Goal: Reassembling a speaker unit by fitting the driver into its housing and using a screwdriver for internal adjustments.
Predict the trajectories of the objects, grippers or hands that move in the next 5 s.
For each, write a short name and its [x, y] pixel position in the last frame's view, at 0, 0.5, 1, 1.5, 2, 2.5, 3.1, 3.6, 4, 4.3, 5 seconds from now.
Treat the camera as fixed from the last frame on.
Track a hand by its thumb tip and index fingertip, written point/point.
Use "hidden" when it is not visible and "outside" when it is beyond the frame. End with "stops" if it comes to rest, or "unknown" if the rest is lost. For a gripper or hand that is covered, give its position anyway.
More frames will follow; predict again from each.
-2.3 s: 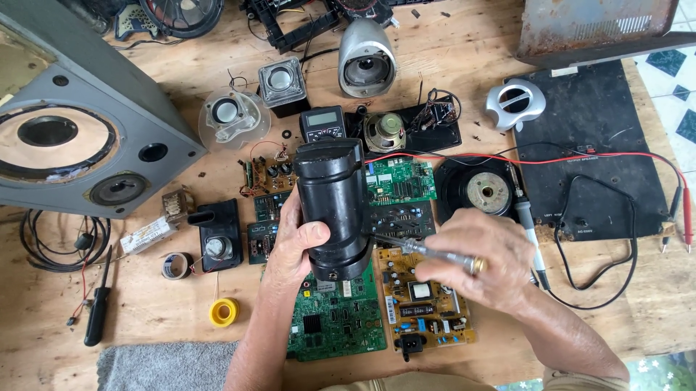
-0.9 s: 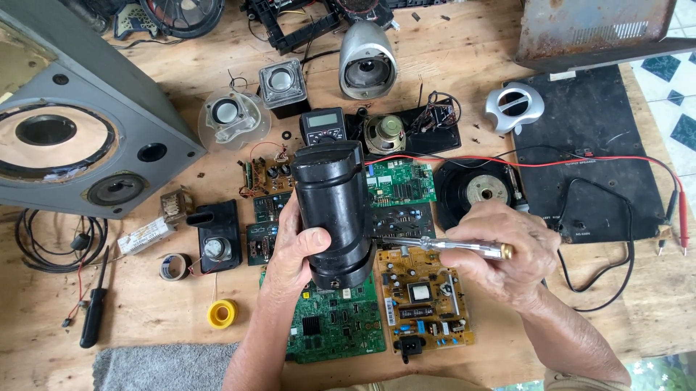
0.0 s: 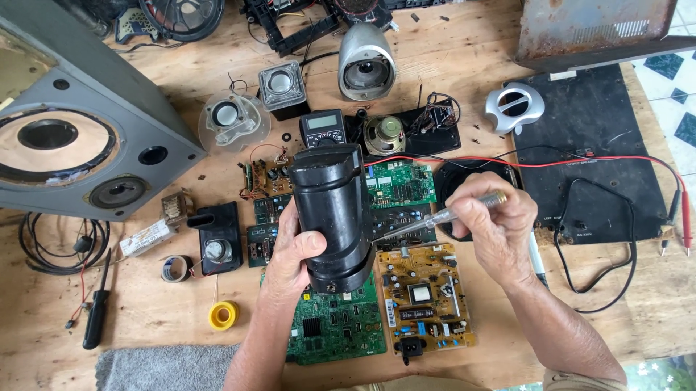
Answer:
black cylindrical speaker housing: [332, 217] [331, 218] [330, 219] [328, 218] [329, 219] [331, 217] [328, 214] [329, 215] [327, 195] stops
clear-handled tester screwdriver: [439, 218] [443, 228] [430, 214] [434, 209] [441, 222] [436, 218] [444, 258] [442, 243] [423, 224] [424, 207] [418, 208]
left hand: [332, 238]/[336, 187] [329, 237]/[334, 189] [320, 237]/[331, 196] [318, 237]/[329, 194] [325, 240]/[332, 190] [329, 238]/[333, 188] [322, 237]/[329, 182] [327, 239]/[329, 179] [335, 219]/[317, 162] [339, 213]/[324, 161] [333, 208]/[323, 168]
right hand: [457, 196]/[452, 205] [456, 223]/[455, 215] [454, 191]/[441, 199] [462, 181]/[450, 192] [466, 205]/[455, 207] [462, 198]/[448, 204] [451, 283]/[457, 252] [454, 253]/[453, 237] [430, 230]/[432, 215] [441, 206]/[436, 199] [440, 202]/[433, 200]

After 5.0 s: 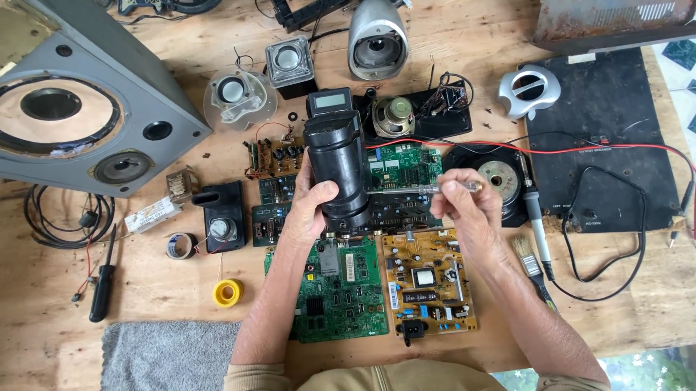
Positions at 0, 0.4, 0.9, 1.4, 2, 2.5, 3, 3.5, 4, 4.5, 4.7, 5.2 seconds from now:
black cylindrical speaker housing: [337, 171] [337, 169] [341, 170] [341, 170] [339, 171] [339, 169] [341, 169] [340, 170] [336, 168] [333, 168] [330, 165] [321, 159]
clear-handled tester screwdriver: [425, 189] [417, 211] [423, 203] [429, 195] [434, 203] [433, 205] [431, 210] [415, 225] [425, 220] [435, 202] [437, 200] [415, 198]
left hand: [339, 185]/[330, 145] [339, 183]/[328, 145] [344, 186]/[329, 145] [343, 184]/[331, 146] [342, 185]/[331, 145] [341, 184]/[329, 147] [343, 185]/[331, 146] [341, 183]/[330, 146] [337, 180]/[325, 143] [335, 178]/[327, 140] [328, 179]/[320, 141] [323, 173]/[310, 138]
right hand: [448, 183]/[441, 181] [426, 218]/[433, 208] [432, 206]/[434, 200] [446, 192]/[440, 188] [451, 204]/[450, 198] [448, 207]/[448, 202] [440, 213]/[441, 206] [414, 239]/[420, 226] [428, 229]/[435, 217] [453, 208]/[452, 198] [455, 206]/[455, 197] [424, 198]/[425, 189]

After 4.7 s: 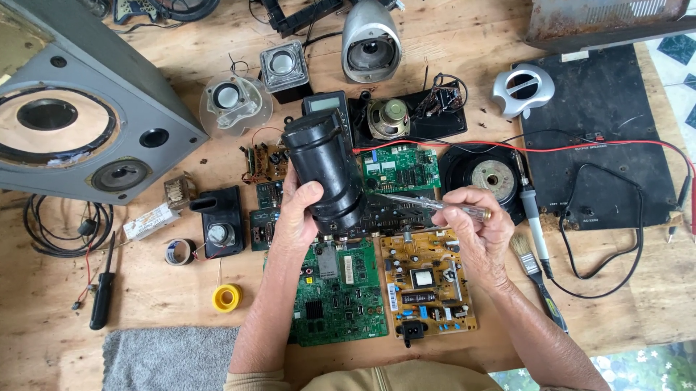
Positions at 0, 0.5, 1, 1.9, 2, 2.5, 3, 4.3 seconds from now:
black cylindrical speaker housing: [324, 171] [315, 165] [302, 160] [299, 162] [300, 163] [313, 177] [325, 192] [336, 196]
clear-handled tester screwdriver: [432, 203] [411, 201] [398, 181] [412, 170] [412, 171] [410, 191] [431, 197] [425, 201]
left hand: [323, 184]/[314, 147] [316, 179]/[304, 144] [302, 174]/[293, 147] [298, 173]/[290, 153] [299, 173]/[290, 153] [311, 194]/[309, 163] [329, 223]/[320, 166] [353, 230]/[324, 158]
right hand: [450, 208]/[450, 199] [419, 201]/[420, 192] [402, 184]/[392, 181] [371, 201]/[360, 204] [371, 202]/[360, 202] [391, 201]/[384, 192] [393, 218]/[393, 203] [384, 216]/[382, 208]

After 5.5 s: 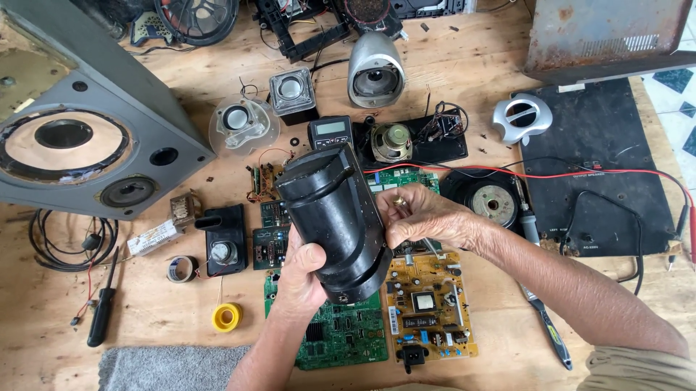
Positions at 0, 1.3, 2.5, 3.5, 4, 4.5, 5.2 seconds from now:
black cylindrical speaker housing: [334, 224] [341, 217] [336, 252] [315, 265] stops
clear-handled tester screwdriver: [419, 229] [445, 199] [484, 250] [426, 251] stops
left hand: [333, 247]/[317, 193] [325, 220]/[340, 198] [331, 288]/[337, 229] [307, 288]/[307, 248] [311, 287]/[310, 249] [319, 290]/[309, 248] [326, 295]/[300, 230]
right hand: [383, 241]/[385, 228] [420, 213]/[420, 219] [606, 233]/[494, 242] [435, 248]/[430, 238] [427, 249]/[422, 239] [426, 248]/[423, 240] [418, 259]/[420, 247]

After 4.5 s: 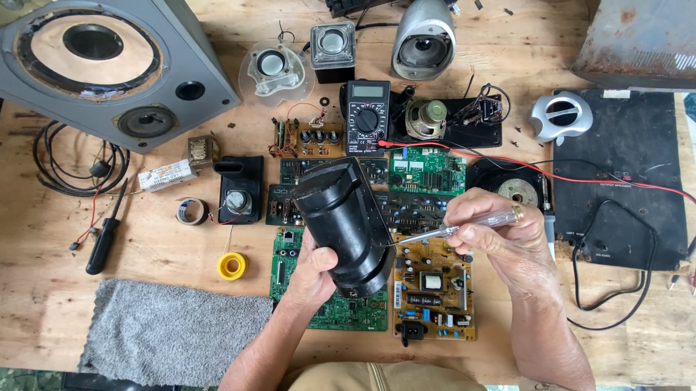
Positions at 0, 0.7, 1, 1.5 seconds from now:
black cylindrical speaker housing: [344, 227] [344, 226] [351, 219] [363, 211]
clear-handled tester screwdriver: [454, 230] [453, 232] [461, 241] [471, 243]
left hand: [340, 252]/[336, 209] [352, 256]/[332, 189] [361, 251]/[338, 180] [368, 242]/[353, 182]
right hand: [458, 227]/[456, 219] [447, 237]/[453, 224] [456, 254]/[463, 234] [454, 240]/[474, 232]

